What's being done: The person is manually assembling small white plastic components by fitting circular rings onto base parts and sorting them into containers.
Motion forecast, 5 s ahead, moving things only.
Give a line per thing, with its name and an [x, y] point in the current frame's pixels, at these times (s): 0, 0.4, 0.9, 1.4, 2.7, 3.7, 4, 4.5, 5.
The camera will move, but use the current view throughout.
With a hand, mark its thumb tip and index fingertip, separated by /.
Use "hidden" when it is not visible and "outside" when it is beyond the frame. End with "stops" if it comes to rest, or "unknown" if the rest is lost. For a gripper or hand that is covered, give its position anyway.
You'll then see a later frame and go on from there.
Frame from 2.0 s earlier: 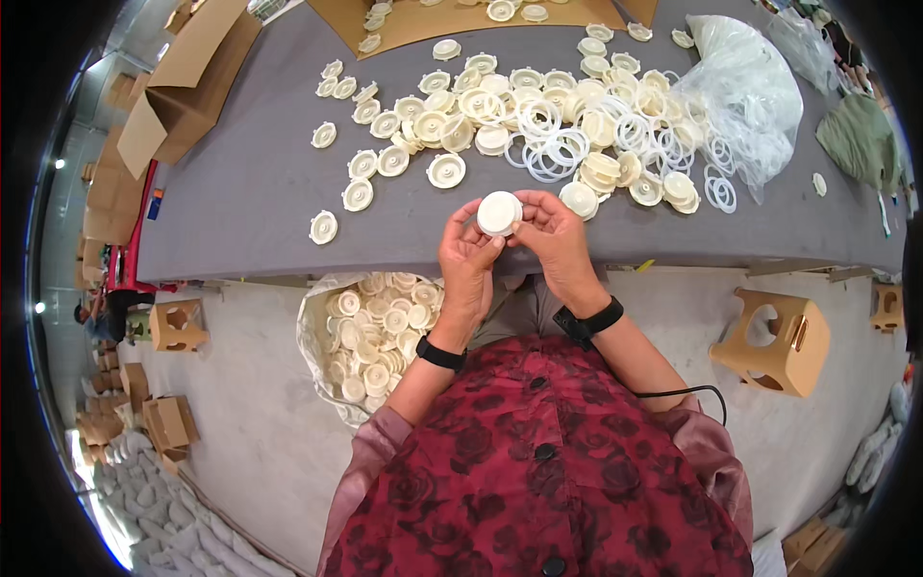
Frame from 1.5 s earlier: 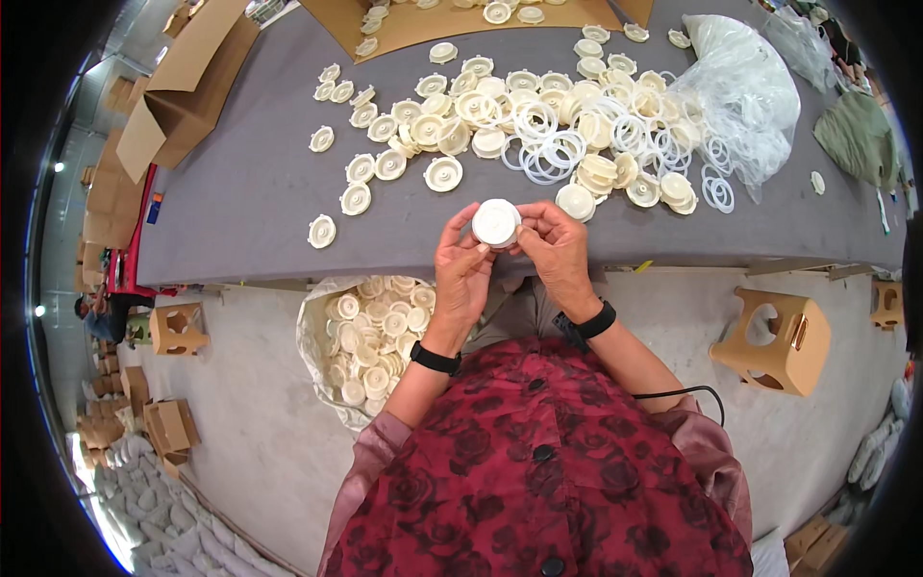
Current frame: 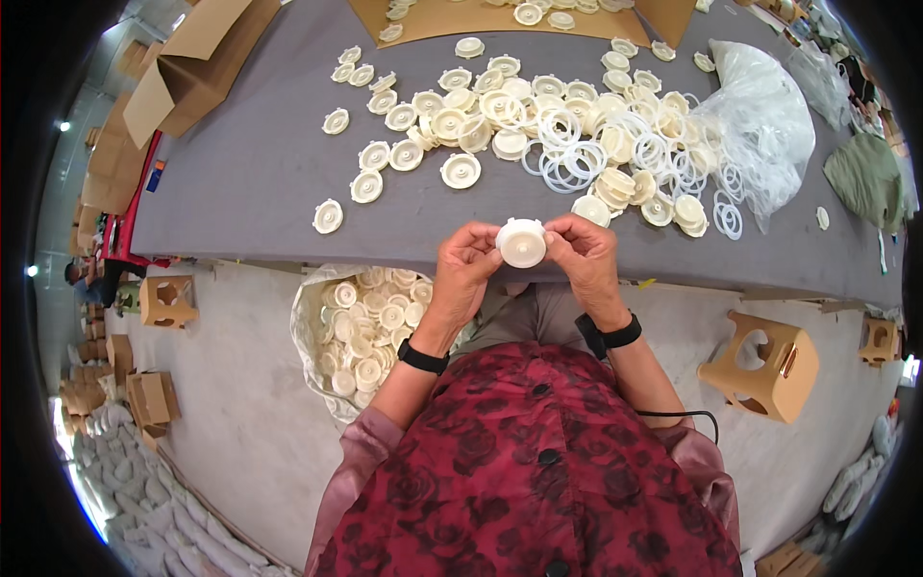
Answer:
white plastic cap with ring: [521, 242] [517, 265] [525, 244] [511, 268] hidden hidden hidden hidden hidden
white plastic cap: [460, 170] [460, 170] [460, 170] [460, 170] [481, 189] [516, 226] [517, 239] [521, 254] [525, 277]
translucent sealing ring: hidden hidden hidden hidden [553, 192] [519, 224] [516, 233] [520, 246] [524, 272]
left hand: [504, 251]/[503, 230] [506, 256]/[515, 248] [507, 250]/[509, 232] [500, 263]/[506, 260] [475, 194]/[472, 192] [502, 235]/[506, 224] [495, 247]/[505, 234] [496, 254]/[505, 244] [508, 267]/[518, 257]
right hand: [550, 233]/[542, 227] [535, 251]/[524, 238] [552, 234]/[543, 227] [532, 255]/[530, 248] [573, 185]/[569, 184] [541, 244]/[542, 232] [544, 237]/[540, 224] [547, 247]/[539, 225] [539, 259]/[532, 257]

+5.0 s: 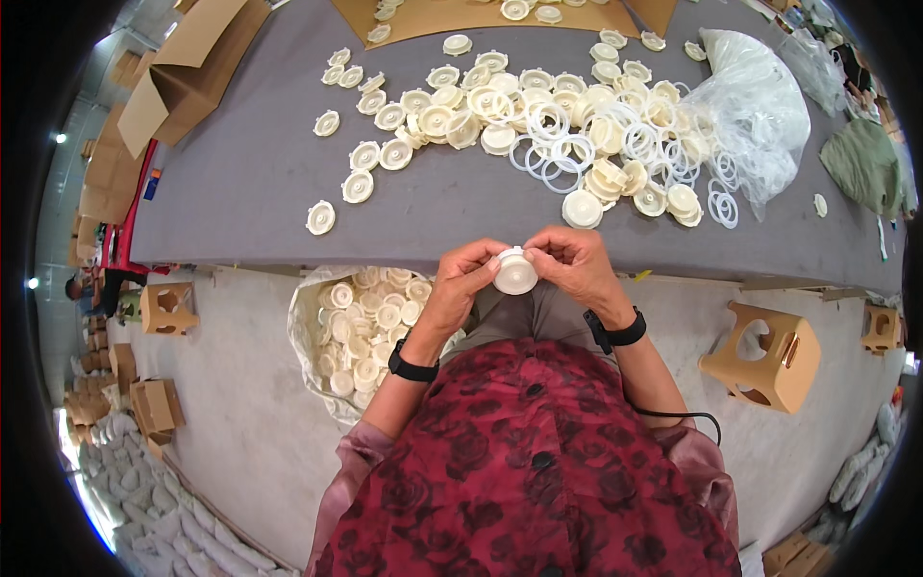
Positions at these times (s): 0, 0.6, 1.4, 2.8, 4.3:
white plastic cap: [515, 271] [507, 244] [508, 269] [515, 257] hidden
translucent sealing ring: [515, 267] [507, 244] [508, 267] [517, 254] hidden
left hand: [498, 263]/[509, 252] [489, 255]/[489, 231] [498, 255]/[505, 235] [500, 263]/[502, 247] [499, 275]/[499, 249]
right hand: [530, 254]/[523, 251] [538, 241]/[529, 231] [525, 256]/[514, 236] [536, 247]/[528, 238] [563, 192]/[560, 188]

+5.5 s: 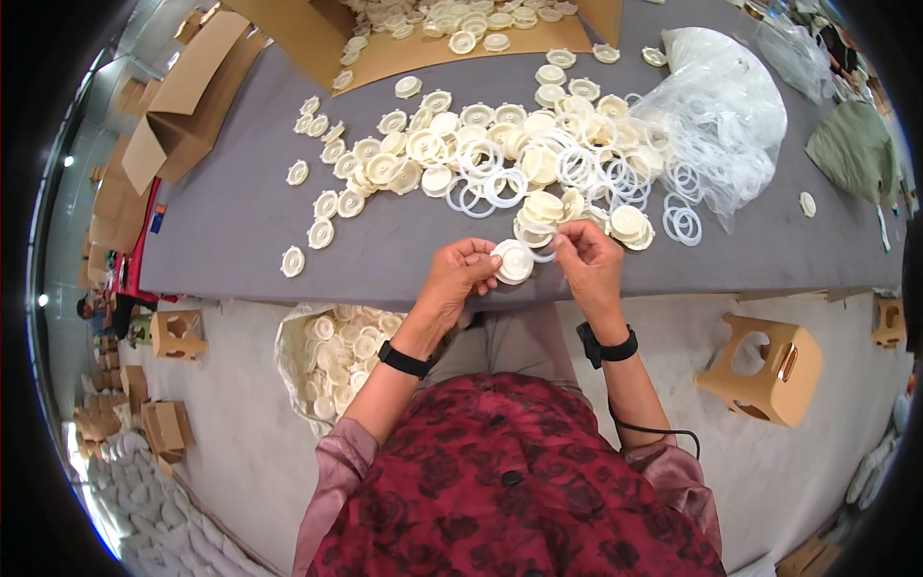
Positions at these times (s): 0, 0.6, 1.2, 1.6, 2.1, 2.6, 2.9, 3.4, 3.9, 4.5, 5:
white plastic cap: [512, 261] [477, 260] [452, 271] [429, 297] [412, 318] [404, 323] [412, 323] [418, 332] [409, 367] [408, 372] [409, 380]
translucent sealing ring: [539, 245] [484, 258] [465, 267] [449, 286] [437, 311] [430, 313] [437, 312] [440, 321] [436, 354] [435, 359] [435, 368]
left hand: [499, 259]/[498, 254] [477, 271]/[481, 266] [453, 282]/[462, 271] [435, 297]/[445, 290] [417, 301]/[429, 310] [407, 304]/[425, 297] [423, 326]/[423, 288] [440, 340]/[429, 295] [419, 362]/[431, 314] [416, 360]/[425, 331] [433, 369]/[436, 356]
right hand: [555, 240]/[553, 237] [499, 292]/[489, 276] [488, 285]/[485, 277] [469, 285]/[459, 265] [455, 300]/[449, 290] [447, 310]/[438, 300] [459, 311]/[450, 303] [459, 331]/[453, 309] [460, 345]/[445, 325] [460, 361]/[443, 343] [451, 364]/[444, 352]

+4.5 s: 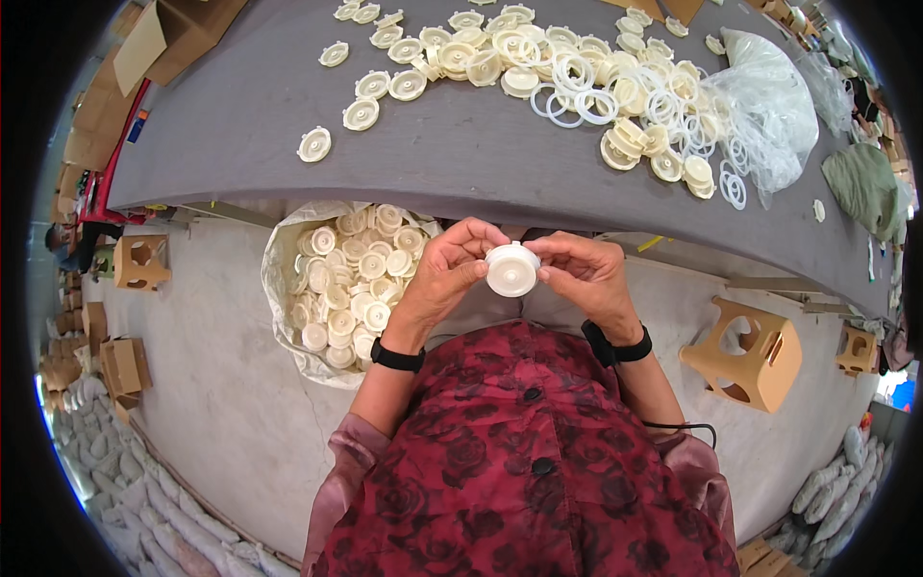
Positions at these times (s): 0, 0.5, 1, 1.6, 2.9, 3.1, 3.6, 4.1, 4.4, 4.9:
white plastic cap: [483, 68] [483, 68] [483, 68] [483, 68] [483, 68] [483, 68] [484, 74] [496, 155] [503, 147] [504, 169]
translucent sealing ring: hidden hidden hidden hidden hidden [562, 130] [580, 136] [554, 159] [550, 159] [548, 174]
translucent sealing ring: [547, 100] [547, 100] [547, 100] [547, 100] [547, 100] [547, 100] [547, 100] [489, 125] [480, 126] [480, 126]
left hand: [492, 265]/[499, 235] [506, 280]/[508, 266] [509, 276]/[514, 252] [497, 285]/[507, 277] [379, 273]/[377, 256] [433, 198]/[431, 178] [477, 70]/[472, 57] [485, 133]/[474, 131] [501, 168]/[498, 151] [494, 173]/[493, 173]
right hand: [541, 273]/[528, 248] [530, 276]/[523, 261] [557, 245]/[548, 227] [531, 276]/[525, 261] [558, 147]/[564, 137] [552, 149]/[556, 142] [595, 138]/[593, 137] [564, 159]/[562, 161] [563, 161]/[560, 161] [571, 171]/[561, 167]

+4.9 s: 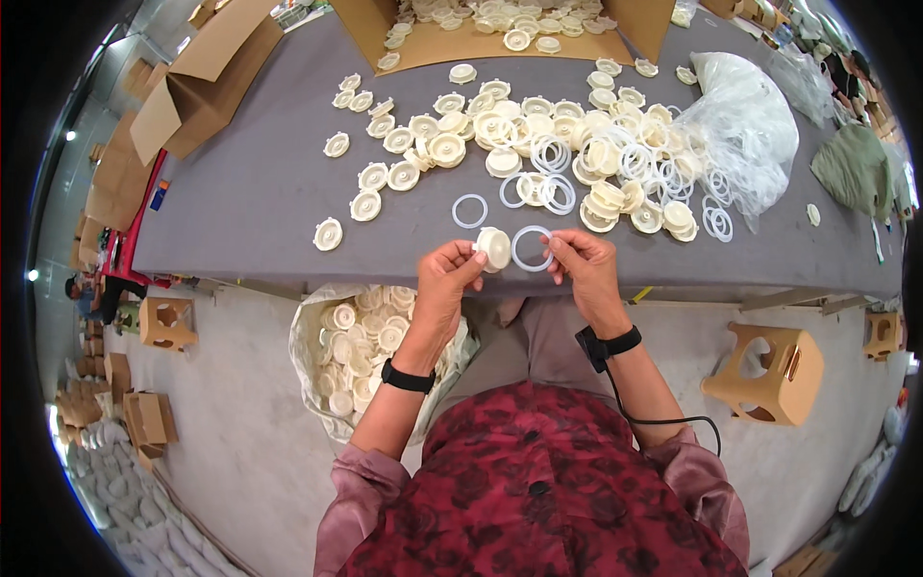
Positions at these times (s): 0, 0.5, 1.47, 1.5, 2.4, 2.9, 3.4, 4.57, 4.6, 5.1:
white plastic cap: [492, 250] [504, 282] [498, 279] [499, 279] [506, 305] [514, 284] [500, 305] [503, 307] [503, 309] [494, 334]
translucent sealing ring: [532, 248] [509, 283] [498, 281] [499, 281] [507, 304] [514, 286] [501, 304] [503, 306] [503, 308] [494, 331]
left hand: [484, 254]/[484, 253] [485, 285]/[496, 277] [480, 285]/[487, 276] [480, 286]/[488, 276] [489, 301]/[493, 277] [515, 306]/[495, 265] [486, 321]/[490, 286] [488, 320]/[489, 295] [486, 321]/[488, 298] [477, 326]/[491, 323]
right hand: [553, 242]/[544, 239] [527, 272]/[521, 268] [519, 288]/[513, 275] [519, 288]/[513, 274] [529, 289]/[519, 282] [544, 276]/[536, 270] [527, 305]/[519, 282] [530, 306]/[522, 292] [529, 308]/[521, 293] [518, 328]/[508, 315]

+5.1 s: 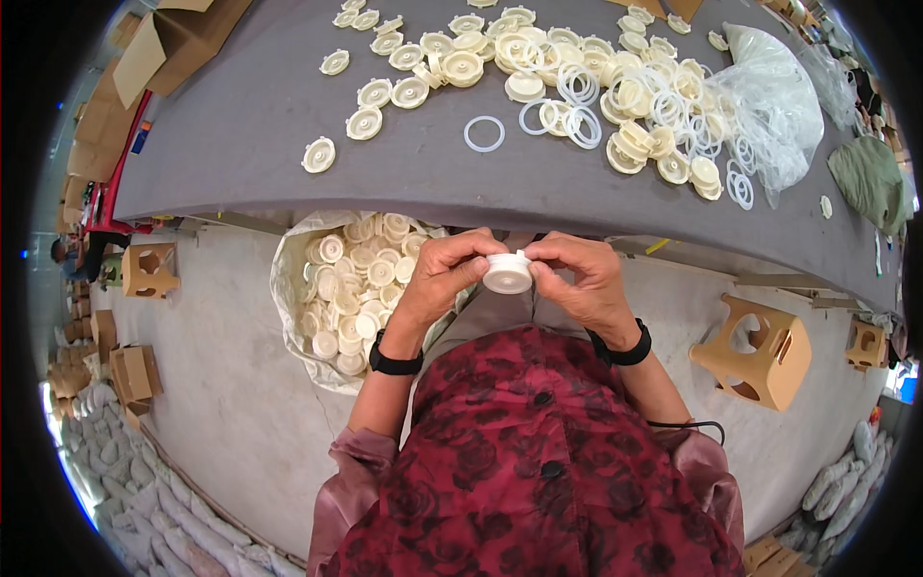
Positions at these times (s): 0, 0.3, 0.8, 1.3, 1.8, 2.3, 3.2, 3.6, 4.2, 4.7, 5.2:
white plastic cap: [508, 273] [505, 269] [510, 261] [496, 296] hidden hidden hidden hidden hidden hidden hidden
translucent sealing ring: [483, 133] [483, 133] [483, 133] [483, 133] [482, 134] [541, 164] [530, 173] [532, 170] [545, 181] [503, 206] [510, 223]
white plastic cap: [461, 68] [461, 68] [461, 68] [461, 68] [461, 68] [461, 68] [503, 97] [500, 98] [496, 194] [501, 208] [507, 224]
left hand: [490, 262]/[504, 260] [507, 256]/[510, 248] [488, 265]/[499, 254] [494, 282]/[494, 279] [413, 266]/[414, 240] [470, 116]/[465, 83] [488, 113]/[492, 99] [498, 115]/[487, 105] [488, 206]/[489, 192] [492, 222]/[495, 212] [487, 231]/[493, 223]
right hand: [535, 268]/[525, 252] [528, 265]/[518, 247] [541, 252]/[532, 235] [508, 279]/[501, 259] [503, 176]/[489, 162] [559, 176]/[557, 170] [553, 179]/[552, 173] [551, 174]/[550, 170] [560, 187]/[561, 179] [521, 247]/[513, 229] [538, 224]/[538, 218]

